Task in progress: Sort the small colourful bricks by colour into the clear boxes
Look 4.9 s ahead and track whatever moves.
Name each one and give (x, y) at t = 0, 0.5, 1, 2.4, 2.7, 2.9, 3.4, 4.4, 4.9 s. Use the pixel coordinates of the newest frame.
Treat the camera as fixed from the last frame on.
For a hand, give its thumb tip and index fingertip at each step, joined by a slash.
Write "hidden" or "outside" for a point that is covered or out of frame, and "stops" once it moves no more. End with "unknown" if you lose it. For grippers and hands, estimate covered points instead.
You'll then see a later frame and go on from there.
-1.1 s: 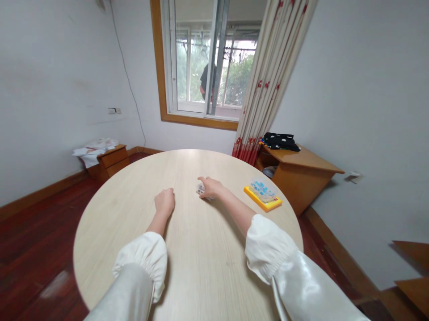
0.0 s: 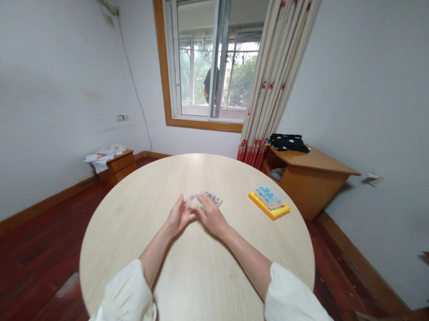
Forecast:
small clear plastic box: (194, 202) (190, 205) (189, 203) (188, 208) (188, 208) (188, 208) (189, 208) (189, 203) (184, 198)
left hand: (186, 194)/(196, 198) (189, 200)/(195, 197) (187, 202)/(195, 197) (188, 204)/(192, 202) (188, 204)/(192, 202) (187, 203)/(194, 200) (189, 204)/(194, 201) (179, 201)/(193, 199) (177, 201)/(182, 202)
right hand: (197, 207)/(193, 196) (192, 211)/(190, 199) (191, 211)/(188, 201) (190, 212)/(189, 204) (191, 213)/(189, 204) (189, 214)/(190, 201) (189, 213)/(188, 204) (207, 206)/(210, 194) (209, 205)/(211, 197)

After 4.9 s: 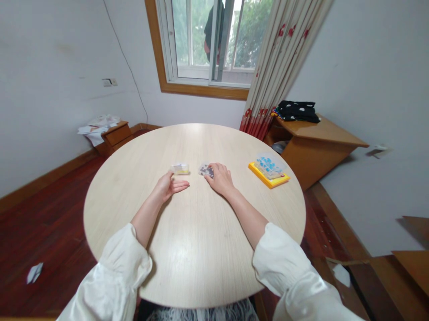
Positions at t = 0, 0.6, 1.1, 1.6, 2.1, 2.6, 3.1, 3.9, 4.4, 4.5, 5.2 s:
small clear plastic box: (180, 169) (180, 168) (180, 168) (180, 168) (180, 168) (180, 168) (181, 169) (195, 172) (200, 172) stops
clear box with brown bricks: (206, 169) (205, 167) (196, 175) (192, 178) (204, 182) (213, 183) (213, 181) (206, 183) stops
left hand: (173, 171)/(179, 173) (165, 168)/(164, 164) (192, 172)/(194, 171) (195, 176)/(196, 177) (199, 180)/(201, 175) (195, 188)/(197, 180) (176, 174)/(175, 170) (194, 179)/(195, 178) (195, 182)/(195, 178) (195, 182)/(196, 179) (190, 176)/(195, 174)
right hand: (206, 175)/(209, 167) (203, 172)/(207, 163) (193, 177)/(190, 169) (196, 178)/(191, 177) (209, 164)/(204, 168) (219, 162)/(216, 164) (218, 165)/(212, 159) (215, 169)/(208, 158) (211, 172)/(208, 167) (210, 173)/(207, 165) (213, 170)/(206, 173)

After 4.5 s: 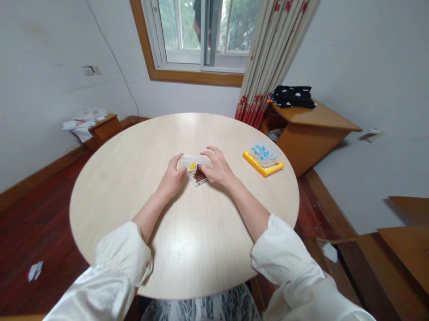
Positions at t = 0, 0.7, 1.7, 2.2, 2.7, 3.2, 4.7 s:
small clear plastic box: (192, 163) (192, 163) (153, 159) (138, 161) stops
clear box for blue bricks: (263, 153) (263, 153) (263, 153) (263, 153) (263, 153) hidden (185, 173)
left hand: (187, 174)/(188, 172) (182, 168)/(188, 166) (153, 161)/(153, 161) (143, 165)/(142, 166) (175, 170)/(176, 161) (186, 175)/(183, 172) (183, 163)/(190, 165)
right hand: (204, 165)/(200, 156) (206, 162)/(199, 165) (204, 161)/(199, 152) (203, 166)/(204, 147) (207, 164)/(206, 149) (241, 143)/(257, 127) (191, 163)/(186, 165)

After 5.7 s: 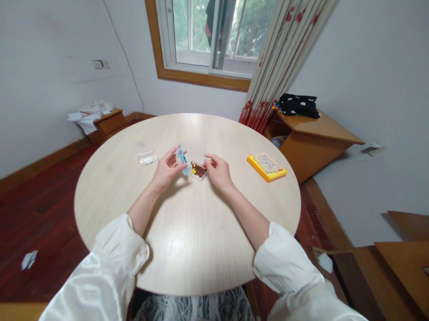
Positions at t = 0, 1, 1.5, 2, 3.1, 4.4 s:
clear box with brown bricks: (198, 170) (199, 166) (195, 169) (194, 168) (202, 163) (205, 161)
clear box for blue bricks: (182, 160) (195, 156) (194, 163) (175, 154) (171, 160) (184, 163)
left hand: (188, 164)/(182, 146) (194, 170)/(185, 148) (195, 173)/(197, 156) (184, 160)/(168, 142) (170, 157)/(156, 146) (175, 164)/(175, 163)
right hand: (205, 160)/(202, 155) (206, 170)/(201, 169) (199, 175)/(196, 176) (200, 174)/(198, 174) (209, 167)/(209, 169) (198, 168)/(193, 164)

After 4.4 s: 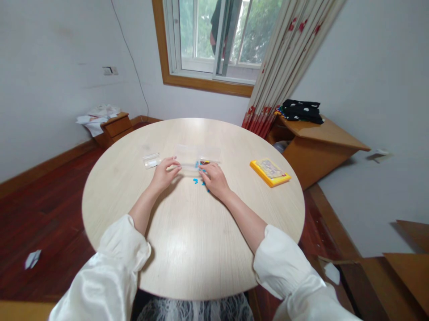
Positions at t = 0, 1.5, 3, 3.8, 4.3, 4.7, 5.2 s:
clear box with brown bricks: (207, 164) (207, 164) (207, 164) (207, 164) (209, 166) (199, 171) (198, 171)
clear box for blue bricks: (188, 167) (169, 157) stops
clear box for pale yellow bricks: (270, 169) (264, 163) (203, 178) (200, 174) (184, 164) (184, 161) (194, 156)
left hand: (179, 167)/(178, 167) (162, 167)/(164, 164) (197, 171)/(198, 165) (188, 176)/(193, 156) (185, 167)/(172, 142) (187, 171)/(178, 142) (187, 173)/(201, 158)
right hand: (201, 172)/(197, 167) (254, 161)/(265, 155) (211, 165)/(203, 167) (224, 156)/(214, 159) (215, 174)/(214, 173) (204, 176)/(203, 176) (203, 175)/(201, 175)

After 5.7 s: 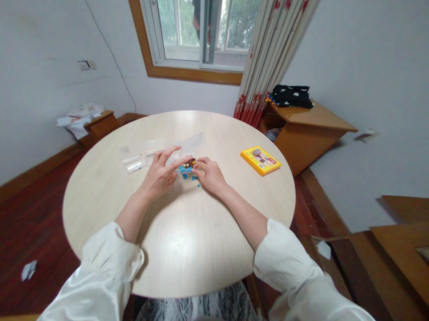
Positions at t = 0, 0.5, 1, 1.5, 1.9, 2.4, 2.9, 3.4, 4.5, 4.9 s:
clear box with brown bricks: (188, 165) (187, 164) (211, 157) stops
clear box for pale yellow bricks: (184, 151) (169, 158) (161, 153) (181, 163) (184, 164) (182, 158) (184, 156) (179, 155) stops
left hand: (175, 171)/(190, 157) (178, 166)/(161, 139) (164, 159)/(141, 140) (179, 168)/(169, 151) (179, 167)/(177, 159) (177, 168)/(175, 161) (175, 167)/(174, 157) (169, 163)/(169, 158) (158, 164)/(162, 155) (176, 168)/(181, 166)
right hand: (193, 170)/(191, 171) (195, 169)/(193, 169) (218, 163)/(217, 163) (193, 170)/(188, 167) (195, 168)/(192, 166) (193, 169)/(191, 165) (190, 172)/(190, 162) (207, 163)/(203, 158) (249, 163)/(266, 154) unknown

